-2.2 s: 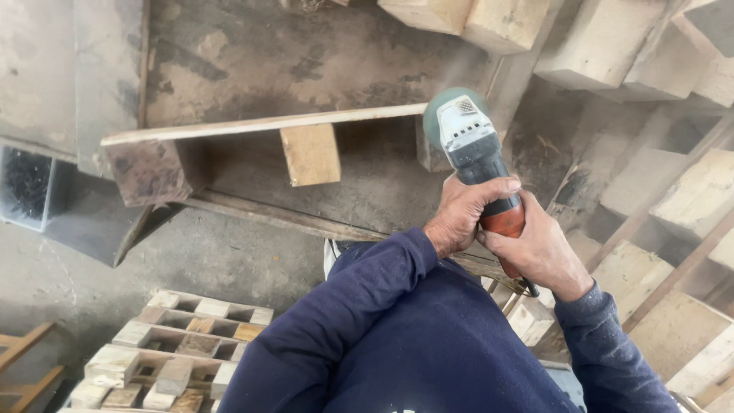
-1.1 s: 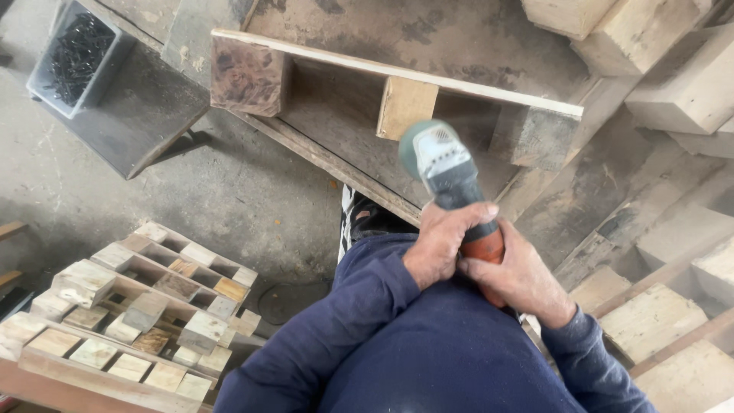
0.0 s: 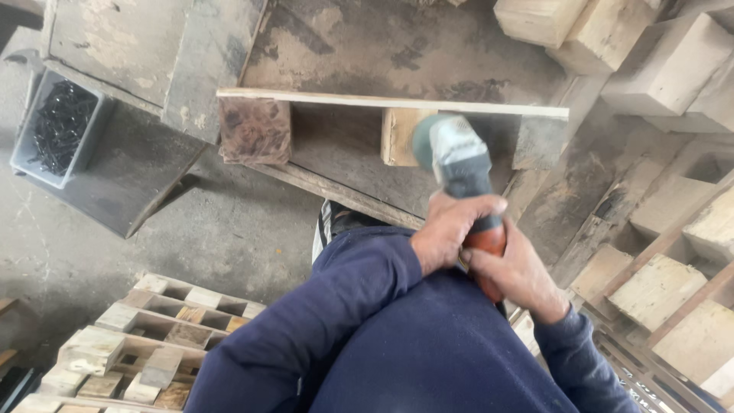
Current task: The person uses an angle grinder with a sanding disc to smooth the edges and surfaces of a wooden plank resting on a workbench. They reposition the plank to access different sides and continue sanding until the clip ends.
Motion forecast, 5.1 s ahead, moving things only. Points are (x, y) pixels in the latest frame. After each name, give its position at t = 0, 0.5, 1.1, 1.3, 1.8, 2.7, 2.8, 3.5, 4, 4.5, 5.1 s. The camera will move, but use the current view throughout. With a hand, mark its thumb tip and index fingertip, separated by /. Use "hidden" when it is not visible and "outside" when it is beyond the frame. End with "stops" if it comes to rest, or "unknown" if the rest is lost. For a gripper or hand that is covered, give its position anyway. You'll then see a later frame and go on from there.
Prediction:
angle grinder with green sanding disc: (469, 192) (450, 198) (449, 186) (453, 173) (455, 171) (455, 196) (448, 193) (425, 209) (429, 189) (424, 136) (420, 181)
left hand: (498, 204)/(489, 198) (477, 195)/(469, 189) (479, 193)/(473, 188) (479, 189)/(474, 185) (481, 186)/(476, 183) (481, 198)/(476, 187) (476, 200)/(469, 189) (449, 212)/(444, 204) (451, 195)/(447, 182) (446, 143)/(446, 130) (441, 175)/(441, 166)
right hand: (467, 257)/(479, 228) (450, 255)/(463, 221) (457, 252)/(468, 217) (458, 241)/(472, 213) (464, 241)/(474, 209) (471, 256)/(478, 221) (468, 255)/(475, 220) (452, 268)/(451, 227) (456, 246)/(463, 201) (455, 192)/(465, 152) (452, 231)/(457, 186)

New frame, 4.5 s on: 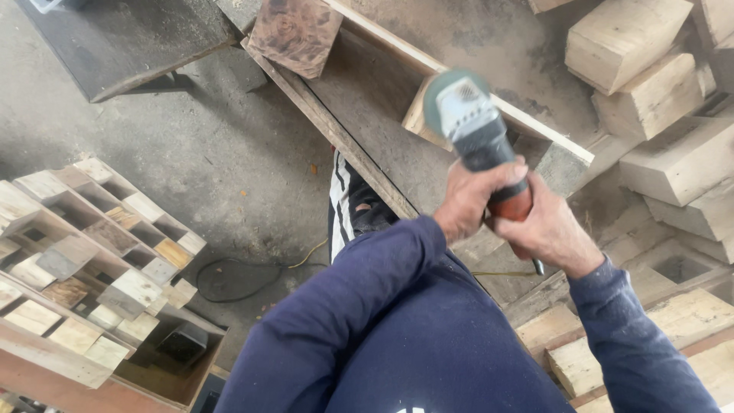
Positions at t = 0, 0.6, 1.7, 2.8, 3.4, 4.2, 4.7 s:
angle grinder with green sanding disc: (489, 157) (465, 197) (463, 203) (474, 237) (477, 211) (465, 229) (466, 256)
left hand: (517, 174)/(510, 161) (495, 201)/(490, 192) (491, 218)/(485, 210) (504, 251)/(493, 236) (502, 236)/(492, 224) (490, 247)/(479, 237) (494, 261)/(486, 249)
right hand: (492, 221)/(511, 188) (474, 255)/(490, 216) (466, 268)/(484, 231) (468, 295)/(489, 261) (470, 282)/(484, 250) (458, 295)/(473, 265) (458, 308)/(474, 276)

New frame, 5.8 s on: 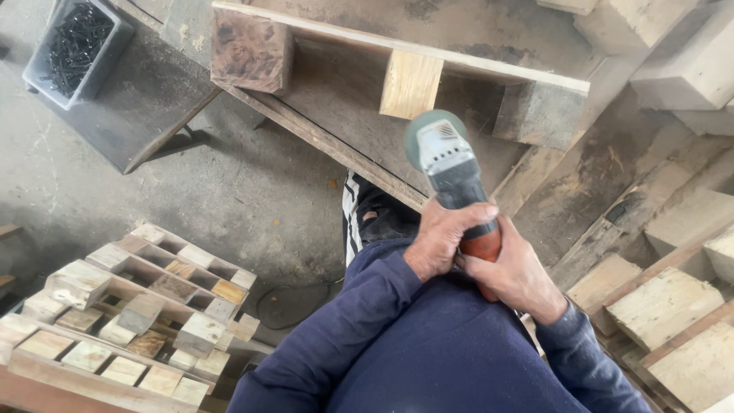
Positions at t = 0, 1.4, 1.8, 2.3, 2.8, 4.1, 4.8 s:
angle grinder with green sanding disc: (463, 193) (502, 196) (445, 165) (463, 165) (490, 147) (457, 153) (434, 147)
left hand: (489, 207)/(482, 194) (532, 213)/(518, 195) (469, 176)/(470, 169) (490, 175)/(485, 168) (516, 161)/(509, 155) (489, 167)/(481, 161) (460, 159)/(454, 154)
right hand: (462, 256)/(482, 222) (498, 259)/(513, 223) (452, 231)/(472, 183) (465, 228)/(488, 185) (478, 214)/(494, 189) (457, 225)/(471, 190) (437, 215)/(456, 183)

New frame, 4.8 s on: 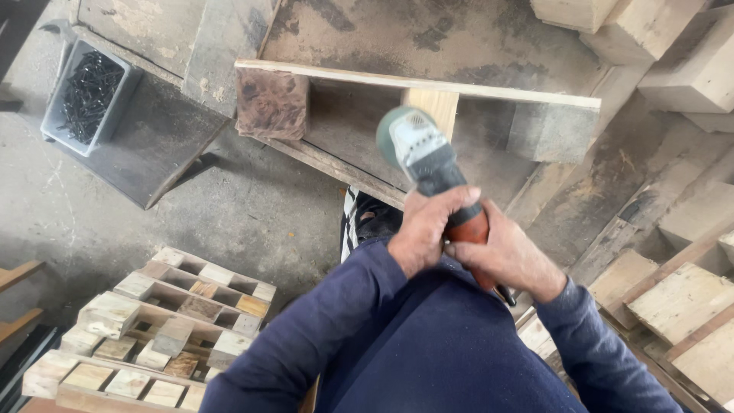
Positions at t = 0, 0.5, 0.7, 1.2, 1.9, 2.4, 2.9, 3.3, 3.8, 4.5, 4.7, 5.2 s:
angle grinder with green sanding disc: (443, 184) (446, 190) (461, 209) (481, 209) (476, 213) (566, 222) (590, 177) (590, 203) (591, 223) (578, 235) (582, 236) (600, 226)
left hand: (469, 196)/(462, 188) (473, 202)/(468, 194) (491, 222)/(482, 211) (512, 218)/(501, 204) (504, 222)/(497, 214) (595, 245)/(577, 237) (632, 198)/(610, 191) (631, 218)/(607, 209) (631, 242)/(605, 230) (612, 256)/(595, 242) (616, 257)/(598, 243) (633, 248)/(613, 238)
right hand: (451, 251)/(467, 214) (455, 259)/(469, 218) (472, 276)/(481, 235) (481, 270)/(494, 232) (478, 277)/(486, 239) (542, 277)/(553, 252) (576, 241)/(588, 219) (578, 264)/(587, 239) (579, 285)/(586, 258) (569, 294)/(582, 266) (571, 292)/(583, 266) (588, 285)/(600, 261)

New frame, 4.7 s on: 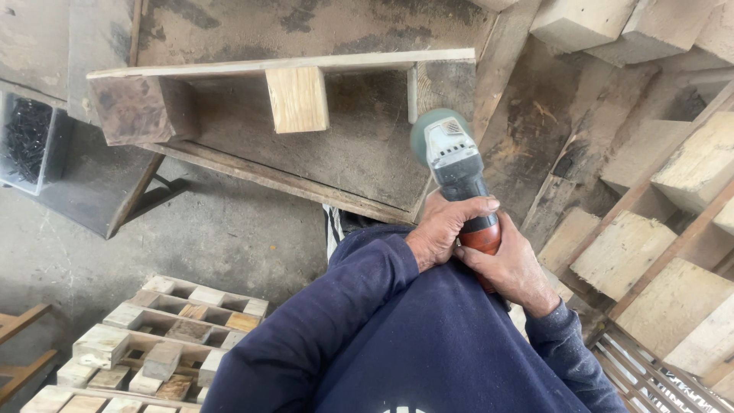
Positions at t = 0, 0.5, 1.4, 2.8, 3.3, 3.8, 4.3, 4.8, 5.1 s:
angle grinder with green sanding disc: (464, 190) (478, 177) (465, 158) (483, 150) (446, 131) (473, 126) (487, 130) (509, 134) (487, 154)
left hand: (491, 206)/(483, 194) (504, 193)/(496, 186) (496, 150)/(487, 148) (514, 155)/(501, 155) (475, 136)/(471, 135) (498, 137)/(493, 135) (515, 140)/(506, 137) (536, 147)/(525, 151) (515, 169)/(502, 167)
right hand: (460, 251)/(482, 220) (469, 241)/(493, 212) (458, 215)/(481, 190) (471, 209)/(488, 188) (447, 190)/(471, 159) (463, 189)/(492, 162) (479, 192)/(501, 166) (490, 194)/(506, 180) (470, 217)/(490, 197)

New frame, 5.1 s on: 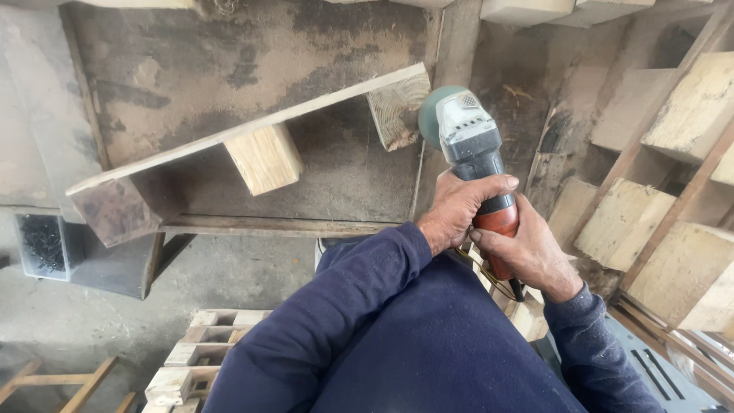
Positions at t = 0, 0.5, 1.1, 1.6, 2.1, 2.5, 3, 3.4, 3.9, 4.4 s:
angle grinder with green sanding disc: (481, 169) (452, 206) (439, 222) (448, 218) (462, 190) (463, 176) (463, 193) (464, 182) (462, 154) (459, 160)
left hand: (509, 183)/(499, 177) (479, 222)/(470, 211) (464, 237)/(456, 224) (476, 235)/(466, 223) (490, 206)/(486, 195) (487, 191)/(489, 188) (486, 197)/(483, 187) (488, 189)/(487, 181) (486, 175)/(488, 171) (485, 168)/(485, 156)
right hand: (475, 236)/(493, 207) (451, 272)/(467, 234) (438, 284)/(449, 246) (447, 278)/(460, 242) (461, 255)/(490, 224) (464, 244)/(491, 213) (461, 251)/(486, 213) (464, 243)/(482, 210) (461, 226)/(489, 194) (468, 219)/(493, 184)

